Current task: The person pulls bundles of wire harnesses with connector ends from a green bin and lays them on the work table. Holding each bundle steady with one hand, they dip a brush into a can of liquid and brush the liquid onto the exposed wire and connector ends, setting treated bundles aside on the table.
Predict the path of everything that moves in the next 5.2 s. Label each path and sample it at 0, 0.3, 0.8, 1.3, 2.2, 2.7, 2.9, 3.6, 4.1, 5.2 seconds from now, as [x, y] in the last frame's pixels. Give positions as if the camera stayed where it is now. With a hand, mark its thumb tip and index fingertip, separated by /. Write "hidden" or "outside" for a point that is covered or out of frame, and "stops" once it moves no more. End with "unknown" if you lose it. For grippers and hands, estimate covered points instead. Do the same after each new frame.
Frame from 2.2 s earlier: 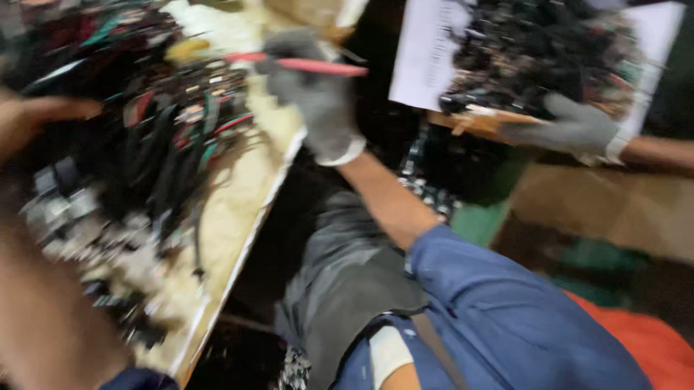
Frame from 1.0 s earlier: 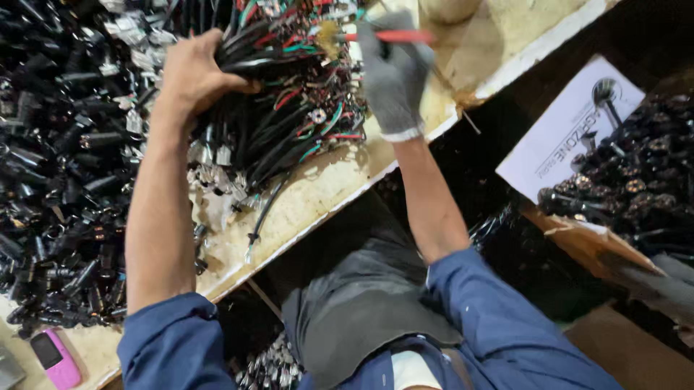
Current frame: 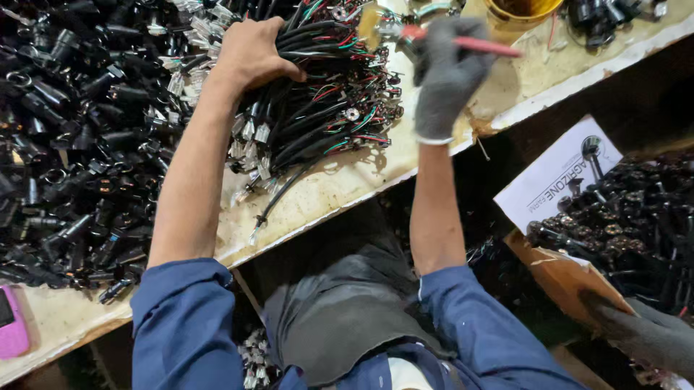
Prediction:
red-handled brush: [439, 38] [431, 28] [365, 22] [538, 11] [506, 8] [460, 47] [439, 64] [385, 109] hidden [513, 7]
bundle of black wire harnesses: [304, 92] [301, 93] [299, 93] [309, 97] [287, 95] [301, 114] [302, 121] [300, 123] [300, 105] [286, 56]
left hand: [302, 81]/[277, 43] [303, 81]/[278, 44] [306, 78]/[280, 42] [303, 81]/[282, 48] [305, 127]/[304, 95] [312, 145]/[313, 111] [311, 146]/[311, 109] [312, 146]/[311, 110] [310, 151]/[311, 108] [314, 93]/[307, 45]
right hand: [418, 20]/[416, 30] [411, 13]/[409, 29] [344, 16]/[356, 17] [532, 33]/[542, 22] [306, 193]/[309, 183] [503, 54]/[525, 36] unknown

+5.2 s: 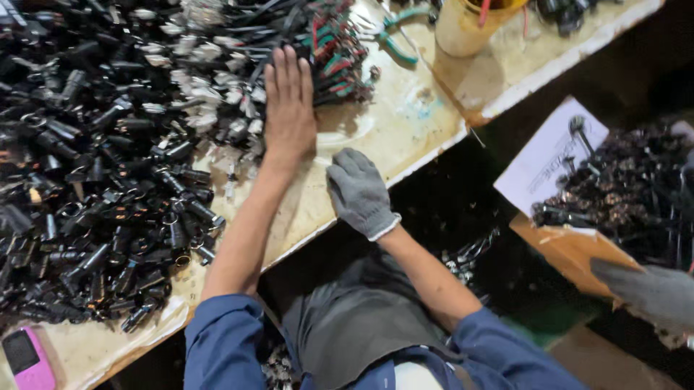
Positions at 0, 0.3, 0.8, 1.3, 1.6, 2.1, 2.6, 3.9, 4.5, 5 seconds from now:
bundle of black wire harnesses: [280, 70] [284, 74] [290, 80] [296, 85] stops
left hand: [310, 103]/[299, 58] [309, 118]/[296, 71] [421, 250]/[435, 224] [416, 252]/[423, 231] [420, 257]/[426, 239] [419, 249]/[422, 232] [432, 257]/[440, 240] [490, 214]/[498, 196] [551, 233]/[548, 217] [464, 244]/[469, 237]
right hand: [329, 185]/[330, 170] [345, 205]/[345, 188] [482, 291]/[504, 295] [488, 277]/[492, 303] [483, 277]/[485, 295] [489, 278]/[496, 292] [453, 216]/[471, 213] [640, 156]/[676, 128] outside [592, 174]/[584, 158]

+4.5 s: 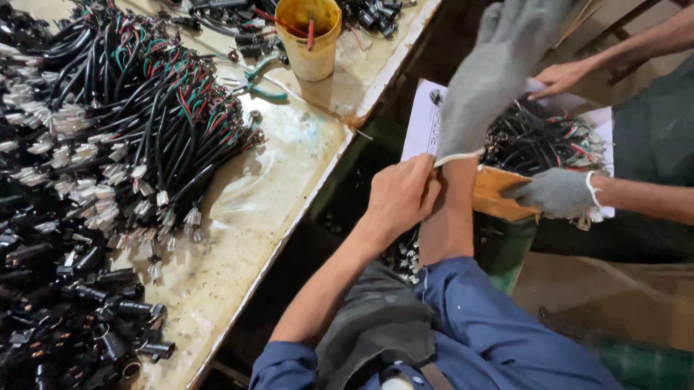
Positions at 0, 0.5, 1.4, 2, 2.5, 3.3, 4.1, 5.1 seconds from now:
bundle of black wire harnesses: [437, 248] [437, 248] [437, 248] [437, 248] [449, 265] [434, 250] [450, 238] [445, 244]
left hand: [434, 179]/[426, 169] [389, 224]/[389, 216] [393, 285]/[389, 273] [401, 247]/[395, 235] [452, 228]/[439, 214] [447, 239]/[419, 219] [435, 239]/[432, 229] [420, 236]/[419, 243]
right hand: [492, 87]/[492, 69] [446, 126]/[436, 117] [415, 152]/[407, 154] [453, 279]/[461, 281] [456, 283]/[460, 285] [434, 241]/[444, 246] [452, 265]/[457, 257] [461, 246]/[467, 249]

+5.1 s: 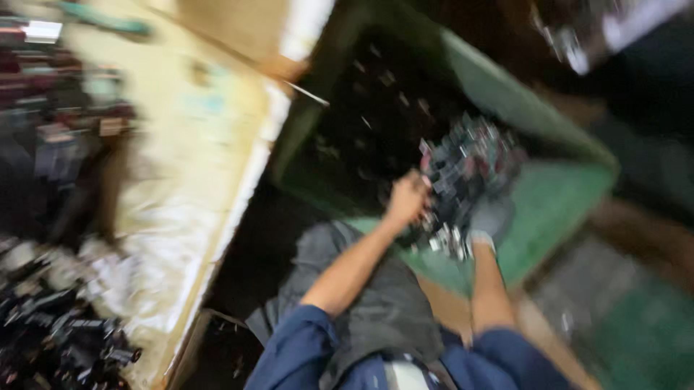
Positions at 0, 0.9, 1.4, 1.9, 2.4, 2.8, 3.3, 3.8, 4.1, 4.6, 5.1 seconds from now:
bundle of black wire harnesses: [464, 184] [460, 179] [460, 179] [460, 178] [461, 178] [450, 165] [441, 166] [438, 166] [446, 167] [465, 172] [486, 198]
left hand: [429, 177]/[429, 184] [433, 174]/[436, 175] [421, 217]/[420, 202] [425, 176]/[410, 153] [468, 182]/[431, 150] [456, 165]/[433, 143] [438, 166]/[412, 135] [434, 169]/[425, 139] [446, 179]/[425, 140] [449, 204]/[433, 156] [467, 235]/[452, 180]
right hand: [489, 181]/[499, 181] [385, 200]/[382, 188] [420, 192]/[414, 187] [486, 173]/[498, 181] [479, 170]/[472, 168] [452, 157]/[448, 154] [436, 155]/[436, 151] [436, 158]/[428, 155] [449, 154]/[439, 152] [464, 199]/[463, 186] [487, 233]/[494, 208]

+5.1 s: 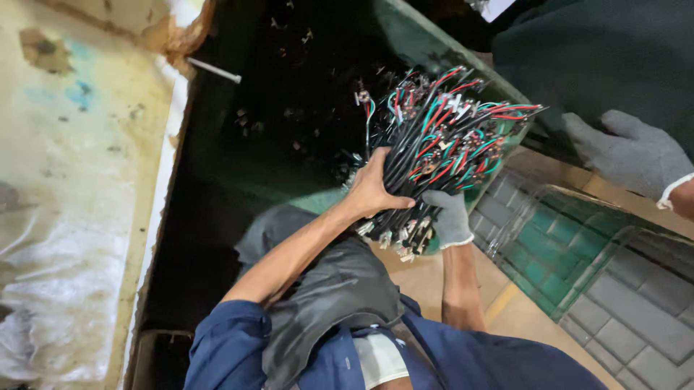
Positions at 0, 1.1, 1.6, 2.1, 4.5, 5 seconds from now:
bundle of black wire harnesses: [423, 163] [570, 235] [664, 366] outside outside outside
left hand: [412, 203]/[391, 150] [488, 307]/[483, 237] outside unknown
right hand: [428, 196]/[431, 171] [543, 254]/[577, 223] outside [4, 130]/outside unknown

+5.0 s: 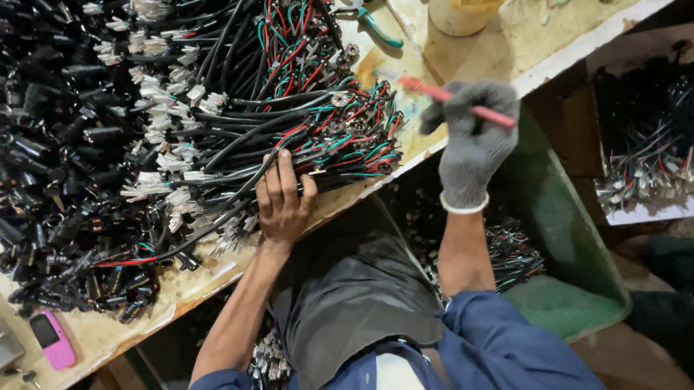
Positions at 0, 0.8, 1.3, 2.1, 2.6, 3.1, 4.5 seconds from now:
red-handled brush: [450, 100] [371, 55] [407, 70] [483, 123] [427, 120] [381, 135] [443, 139]
right hand: [446, 95]/[461, 95] [374, 57]/[385, 52] [424, 57]/[427, 62] [524, 121]/[528, 123] [449, 116]/[459, 117] [410, 122]/[420, 127] [451, 131]/[457, 140]

